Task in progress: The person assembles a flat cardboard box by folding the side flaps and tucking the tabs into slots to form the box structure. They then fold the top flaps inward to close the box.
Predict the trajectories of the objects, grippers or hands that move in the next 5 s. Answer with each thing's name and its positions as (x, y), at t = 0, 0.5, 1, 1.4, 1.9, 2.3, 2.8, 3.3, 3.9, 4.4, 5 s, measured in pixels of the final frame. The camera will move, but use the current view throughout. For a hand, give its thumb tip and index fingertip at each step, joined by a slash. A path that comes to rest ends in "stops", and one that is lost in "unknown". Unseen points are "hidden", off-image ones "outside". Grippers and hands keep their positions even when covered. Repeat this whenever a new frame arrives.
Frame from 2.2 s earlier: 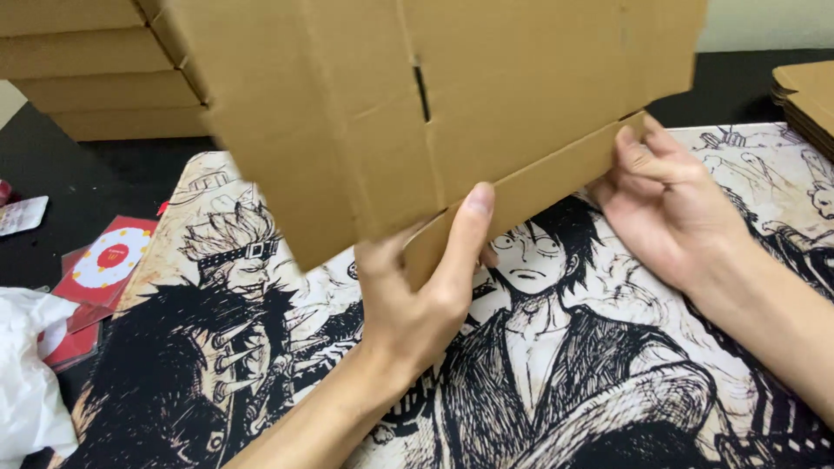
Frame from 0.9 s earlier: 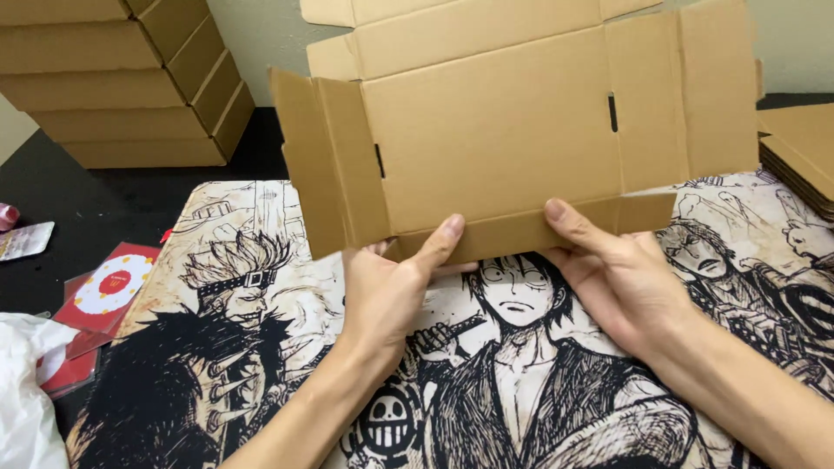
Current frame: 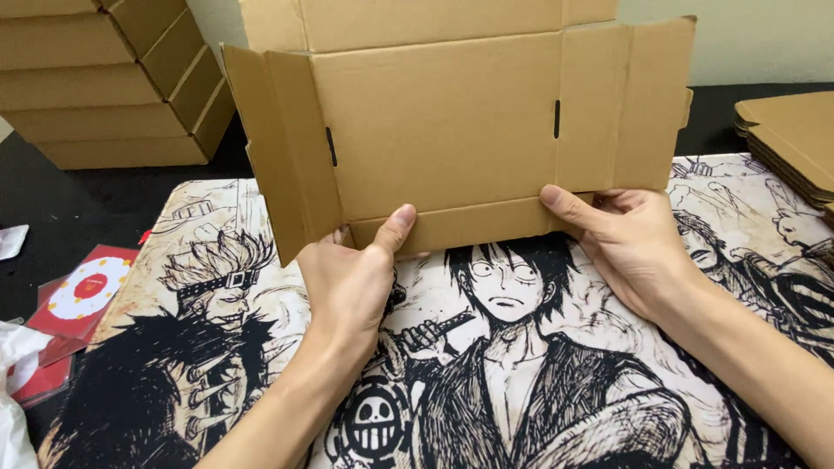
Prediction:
brown cardboard mailer box: (443, 104) (445, 104) (432, 99) (455, 85) (454, 62) (456, 55) (465, 74) (464, 97) (468, 112) (474, 83) (455, 117)
left hand: (411, 206)/(379, 187) (417, 205)/(390, 184) (410, 200)/(378, 179) (414, 199)/(407, 204) (407, 195)/(391, 224) (408, 198)/(423, 212) (407, 196)/(395, 257) (385, 187)/(412, 207) (388, 207)/(416, 225) (375, 170)/(397, 181) (325, 151)/(327, 141)
right hand: (554, 194)/(550, 170) (575, 168)/(564, 172) (564, 184)/(562, 182) (562, 193)/(562, 182) (588, 171)/(588, 167) (583, 172)/(585, 176) (577, 184)/(573, 181) (574, 190)/(571, 162) (581, 210)/(587, 175) (606, 126)/(606, 133) (596, 139)/(606, 128)

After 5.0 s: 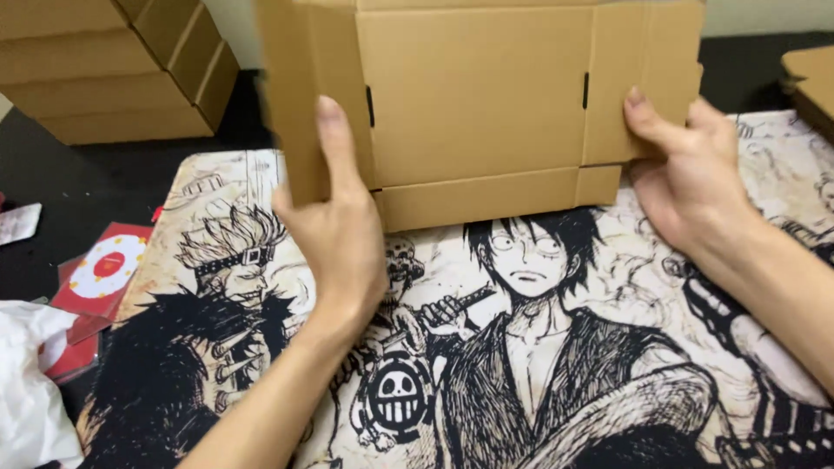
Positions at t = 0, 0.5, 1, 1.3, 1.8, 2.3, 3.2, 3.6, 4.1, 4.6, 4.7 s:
brown cardboard mailer box: (476, 78) (471, 75) (488, 77) (497, 71) (484, 54) (472, 53) (473, 51) (447, 33) (474, 57) (495, 81) (495, 81)
left hand: (337, 121)/(337, 109) (324, 116)/(282, 183) (388, 132)/(384, 148) (450, 173)/(425, 178) (433, 172)/(425, 181) (423, 162)/(404, 135) (432, 168)/(428, 162) (413, 156)/(428, 181) (421, 163)/(402, 145) (435, 169)/(425, 151) (435, 170)/(425, 152)
right hand: (631, 99)/(642, 85) (612, 117)/(632, 95) (598, 138)/(643, 99) (610, 126)/(648, 90) (630, 102)/(631, 90) (589, 137)/(584, 149) (585, 145)/(587, 138) (651, 81)/(603, 80) (595, 131)/(589, 144) (582, 142)/(577, 131) (581, 141)/(576, 133)

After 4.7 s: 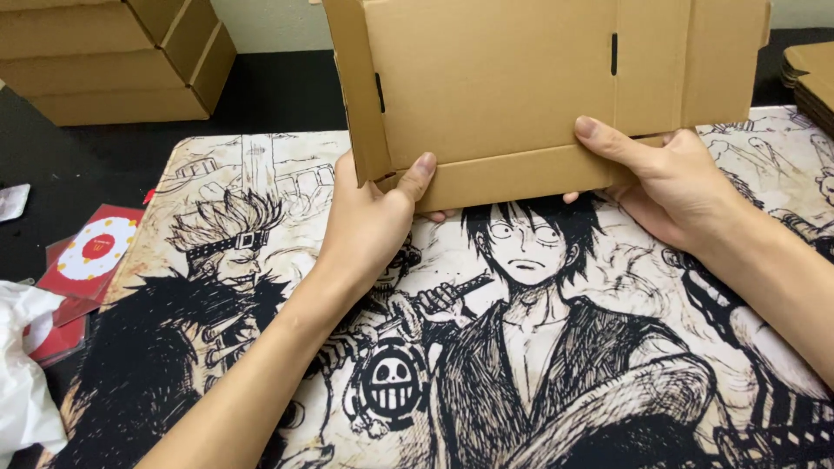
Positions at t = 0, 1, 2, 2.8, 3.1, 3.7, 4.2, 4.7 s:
brown cardboard mailer box: (495, 65) (495, 59) (494, 55) (494, 51) (450, 26) (488, 45) (517, 45) (506, 55)
left hand: (433, 154)/(423, 138) (434, 155)/(428, 137) (431, 157)/(426, 138) (429, 155)/(416, 138) (400, 139)/(382, 130) (413, 142)/(397, 137) (378, 118)/(370, 144) (433, 155)/(428, 147)
right hand: (582, 129)/(576, 122) (580, 130)/(573, 121) (580, 131)/(573, 116) (580, 132)/(572, 127) (633, 77)/(611, 86) (600, 126)/(588, 164) (624, 90)/(590, 81) (616, 96)/(600, 103)

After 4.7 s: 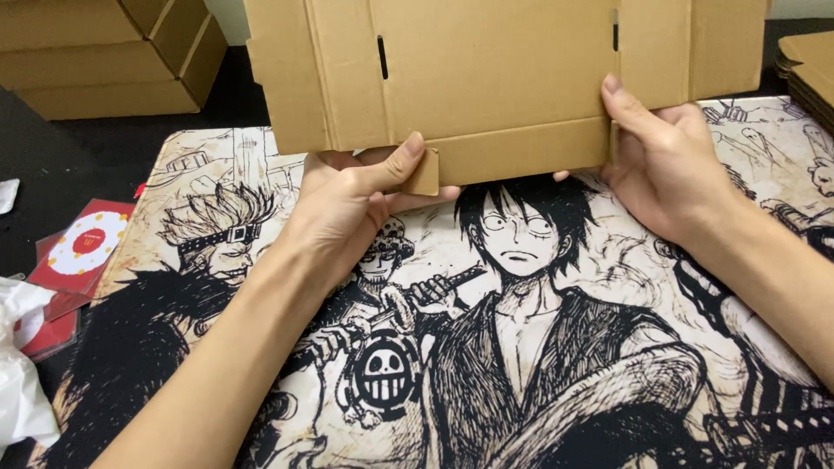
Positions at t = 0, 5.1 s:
brown cardboard mailer box: (498, 46) (452, 14)
left hand: (424, 147)/(420, 140) (354, 144)/(328, 73)

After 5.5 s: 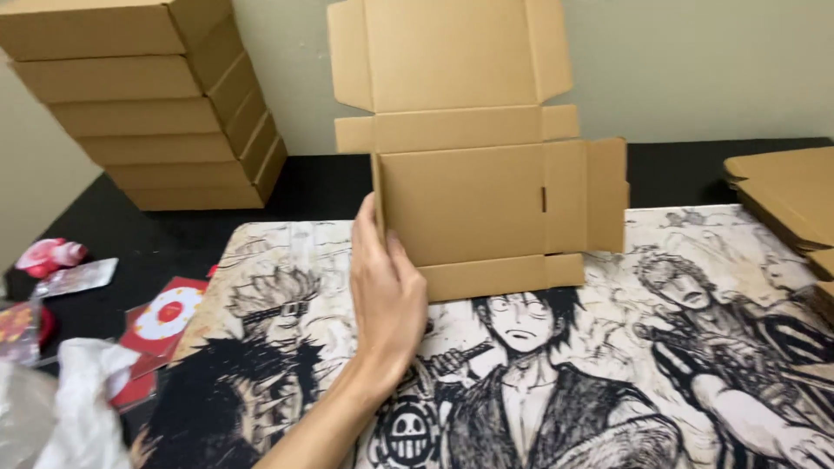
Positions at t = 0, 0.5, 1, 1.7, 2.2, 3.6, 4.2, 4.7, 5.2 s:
brown cardboard mailer box: (459, 156) (460, 165) (457, 165) (488, 218) (500, 228) (499, 284) (502, 310) (509, 324) (514, 330)
left hand: (388, 242)/(373, 195) (388, 244)/(374, 196) (383, 241)/(366, 200) (415, 231)/(410, 203) (414, 247)/(417, 238) (423, 240)/(421, 226) (428, 239)/(412, 216) (415, 249)/(423, 243) (427, 254)/(429, 225)

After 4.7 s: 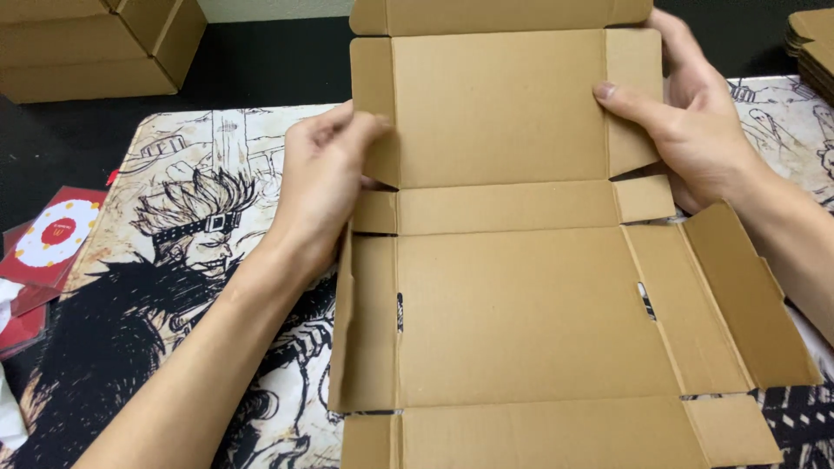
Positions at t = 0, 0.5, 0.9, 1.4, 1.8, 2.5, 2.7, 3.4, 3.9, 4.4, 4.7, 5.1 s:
brown cardboard mailer box: (508, 228) (513, 235) (514, 242) (514, 244) (515, 245) (512, 207) (494, 191) (549, 193) (555, 201) (548, 191) (535, 184) (528, 180)
left hand: (386, 130)/(396, 122) (402, 138)/(405, 98) (392, 154)/(385, 41) (396, 151)/(384, 48) (394, 154)/(382, 28) (357, 143)/(328, 42) (357, 127)/(320, 39) (482, 147)/(452, 99) (501, 191)/(485, 129) (477, 165)/(483, 131) (449, 135)/(389, 178) (465, 163)/(460, 164)
right hand: (600, 88)/(623, 14) (596, 101)/(603, 18) (594, 101)/(597, 41) (599, 109)/(600, 35) (601, 114)/(619, 23) (554, 133)/(526, 107) (495, 205)/(475, 157) (513, 188)/(492, 159) (525, 194)/(524, 171) (522, 186)/(509, 168) (518, 184)/(504, 162) (519, 182)/(509, 166)

